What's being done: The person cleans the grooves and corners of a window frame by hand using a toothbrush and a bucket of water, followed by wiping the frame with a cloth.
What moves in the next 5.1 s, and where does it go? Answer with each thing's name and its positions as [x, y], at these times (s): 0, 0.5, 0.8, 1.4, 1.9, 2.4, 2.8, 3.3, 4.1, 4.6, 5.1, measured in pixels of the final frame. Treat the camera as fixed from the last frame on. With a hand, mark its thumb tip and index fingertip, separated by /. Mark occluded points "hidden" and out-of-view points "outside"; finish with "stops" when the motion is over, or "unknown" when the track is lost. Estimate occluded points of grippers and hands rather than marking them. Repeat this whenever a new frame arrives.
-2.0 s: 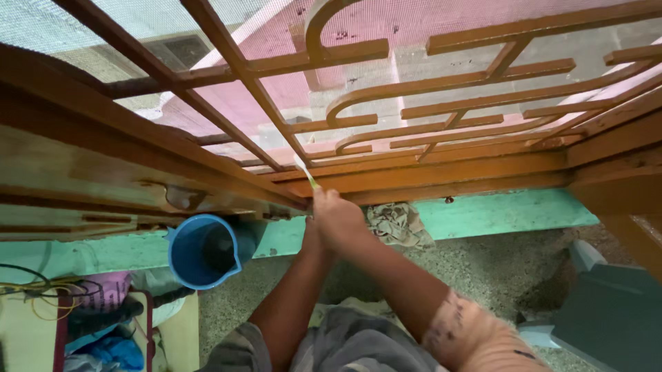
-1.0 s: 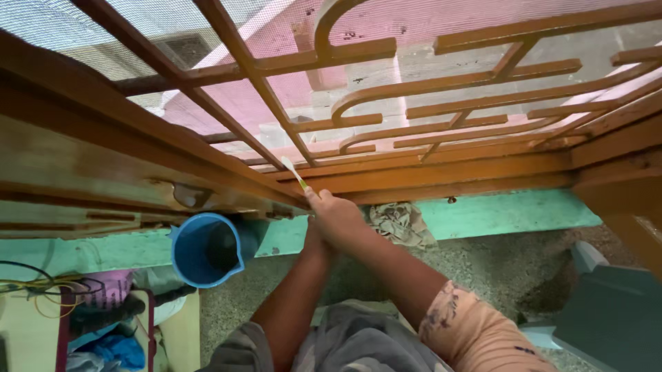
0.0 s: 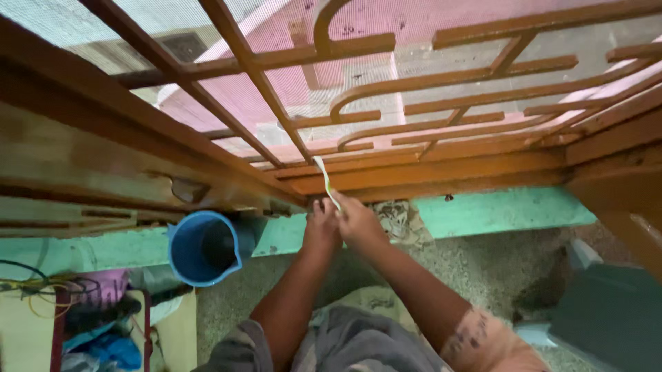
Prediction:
white and green toothbrush: [328, 187] [322, 186] [328, 188] [363, 181] [371, 179] [421, 172] [356, 176] [337, 193] [338, 193] [365, 194] [419, 173]
right hand: [336, 213]/[333, 192] [329, 209]/[327, 190] [336, 214]/[332, 194] [370, 214]/[367, 190] [377, 209]/[376, 185] [414, 202]/[416, 180] [367, 206]/[365, 186] [350, 223]/[344, 201] [354, 221]/[352, 207] [372, 220]/[372, 220] [418, 199]/[424, 188]

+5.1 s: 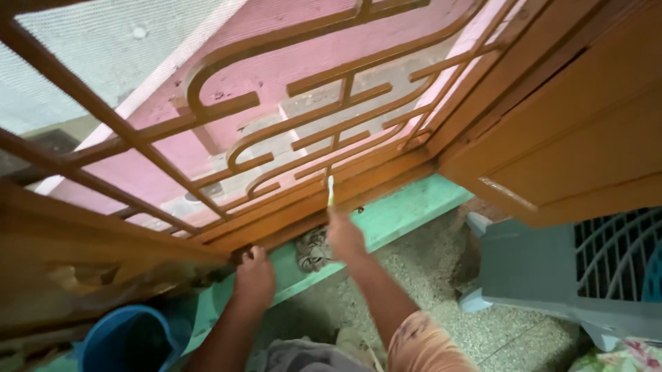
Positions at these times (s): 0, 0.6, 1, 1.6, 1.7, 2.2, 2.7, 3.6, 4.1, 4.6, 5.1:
white and green toothbrush: [331, 199] [350, 192] [378, 188] [383, 187] [365, 199] [404, 166] [406, 167] [402, 197] [414, 198] [400, 202] [409, 183]
left hand: [265, 269]/[260, 261] [264, 271]/[259, 262] [262, 273]/[255, 253] [261, 271]/[253, 252] [261, 269]/[253, 257] [303, 247]/[299, 222] stops
right hand: [338, 223]/[340, 211] [364, 207]/[359, 194] [389, 208]/[387, 204] [386, 207]/[386, 205] [380, 220]/[378, 210] [408, 187]/[407, 172] [412, 184]/[408, 171] [402, 222]/[403, 207] [415, 223]/[413, 210] [397, 220]/[398, 205] [397, 185]/[399, 182]

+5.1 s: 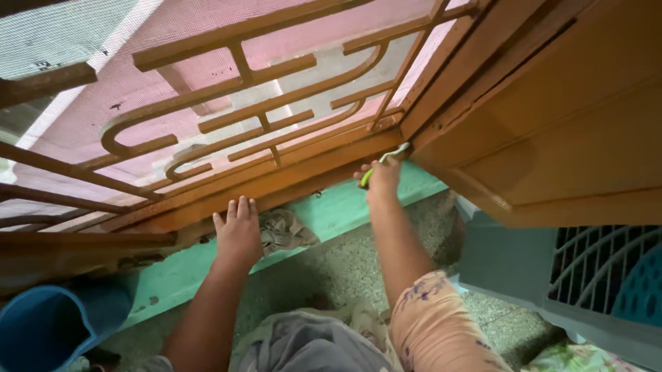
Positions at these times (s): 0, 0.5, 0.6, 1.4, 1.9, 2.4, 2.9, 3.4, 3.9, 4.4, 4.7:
white and green toothbrush: [382, 161] [384, 167] [360, 183] [314, 208] [279, 200] [242, 217] [214, 232] [205, 235] [200, 301] [171, 308] [202, 292]
crumpled beige cloth: [284, 231] [284, 231] [284, 231] [284, 231] [284, 231] [284, 231] [284, 231] [284, 231] [284, 231] [277, 221] [328, 200]
left hand: [251, 232]/[249, 200] [293, 238]/[282, 205] [311, 249]/[301, 216] [318, 274]/[304, 238] [294, 285]/[275, 255] [277, 293]/[254, 268] [275, 300]/[252, 276] [271, 311]/[248, 287] [209, 305]/[221, 296] [178, 319]/[188, 313] [200, 313]/[198, 300]
right hand: [368, 163]/[371, 160] [375, 171]/[384, 164] [352, 187]/[361, 176] [330, 231]/[324, 217] [297, 195]/[288, 195] [260, 210]/[259, 208] [232, 229]/[233, 228] [222, 226]/[221, 225] [222, 310]/[219, 298] [286, 230]/[281, 221] [338, 202]/[337, 191]

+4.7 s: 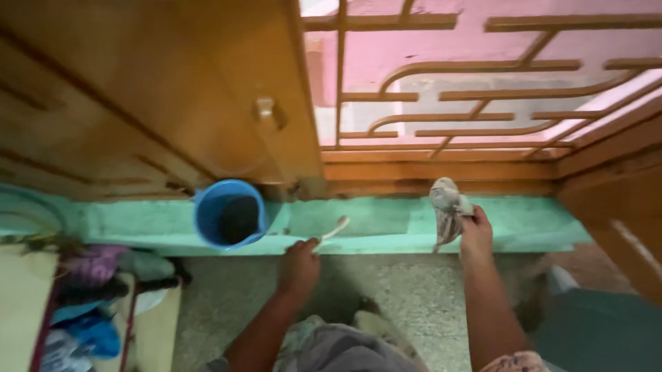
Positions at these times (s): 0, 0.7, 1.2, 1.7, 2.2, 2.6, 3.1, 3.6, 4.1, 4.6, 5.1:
white and green toothbrush: [323, 239] [330, 225] hidden hidden hidden hidden hidden hidden hidden hidden hidden
crumpled beige cloth: [449, 209] [449, 200] [358, 168] [444, 180] [407, 166] [334, 166] [395, 168] [354, 160] [426, 170] [457, 166] [507, 170]
left hand: [316, 255]/[317, 243] [320, 235]/[319, 223] [339, 266]/[338, 249] [327, 252]/[322, 236] [335, 235]/[336, 210] [365, 217]/[341, 179] [398, 211]/[379, 175] [377, 200]/[348, 168] [394, 202]/[390, 171] [402, 182]/[399, 162] [401, 183]/[398, 162]
right hand: [462, 212]/[463, 203] [450, 208]/[457, 199] [339, 189]/[333, 173] [434, 187]/[429, 168] [374, 178]/[388, 157] [319, 198]/[314, 173] [377, 201]/[377, 177] [333, 181]/[333, 165] [412, 192]/[411, 181] [432, 179]/[440, 158] [485, 171]/[498, 156]

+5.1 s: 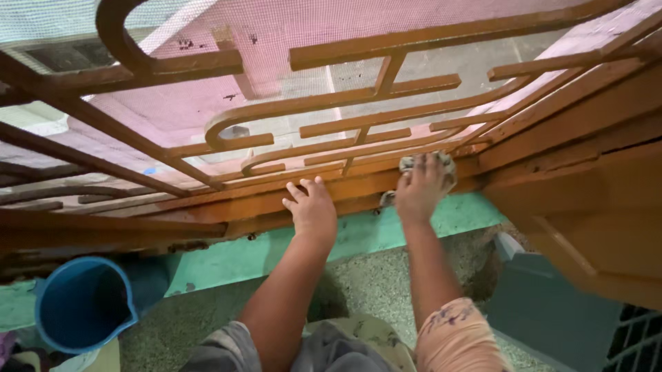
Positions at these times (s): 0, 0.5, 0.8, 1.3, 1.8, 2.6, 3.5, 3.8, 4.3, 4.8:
crumpled beige cloth: [428, 172] [392, 180] [415, 178] [425, 175] [405, 174] [438, 173] [448, 168] [456, 156] [438, 181] [443, 176]
left hand: [322, 201]/[315, 177] [321, 202]/[312, 179] [321, 201]/[314, 178] [321, 203]/[312, 179] [320, 204]/[312, 178] [338, 211]/[332, 191] [371, 200]/[366, 176] stops
right hand: [409, 173]/[420, 155] [382, 193]/[385, 175] [393, 190]/[402, 174] [408, 191]/[413, 171] [386, 190]/[390, 166] [417, 186]/[426, 165] [448, 171]/[458, 163] [448, 157]/[457, 153] [449, 162]/[449, 146] [449, 157]/[445, 158]

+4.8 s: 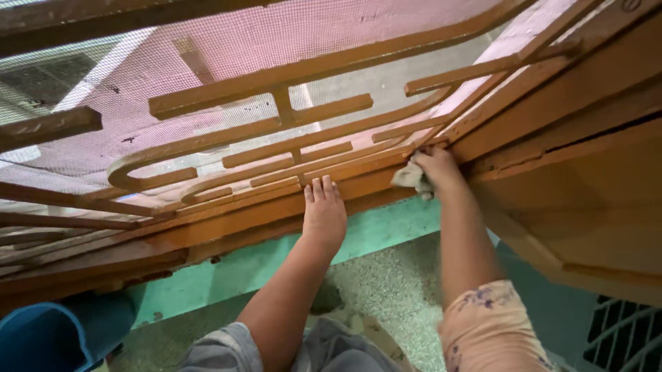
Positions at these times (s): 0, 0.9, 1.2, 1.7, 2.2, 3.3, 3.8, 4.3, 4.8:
crumpled beige cloth: [413, 177] [396, 184] [400, 177] [433, 193] [372, 211] [343, 223] [301, 236] [205, 271] [206, 269]
left hand: [339, 204]/[331, 181] [338, 205]/[330, 184] [336, 207]/[330, 184] [338, 207]/[330, 185] [336, 208]/[329, 185] [305, 249]/[304, 221] [249, 274]/[246, 251] [202, 305]/[183, 281] [201, 312]/[178, 286]
right hand: [416, 157]/[414, 158] [397, 189]/[400, 175] [401, 187]/[399, 177] [429, 207]/[436, 189] [371, 221]/[366, 206] [329, 226]/[327, 214] [282, 236]/[280, 224] [181, 277]/[174, 259] [186, 280]/[179, 261]

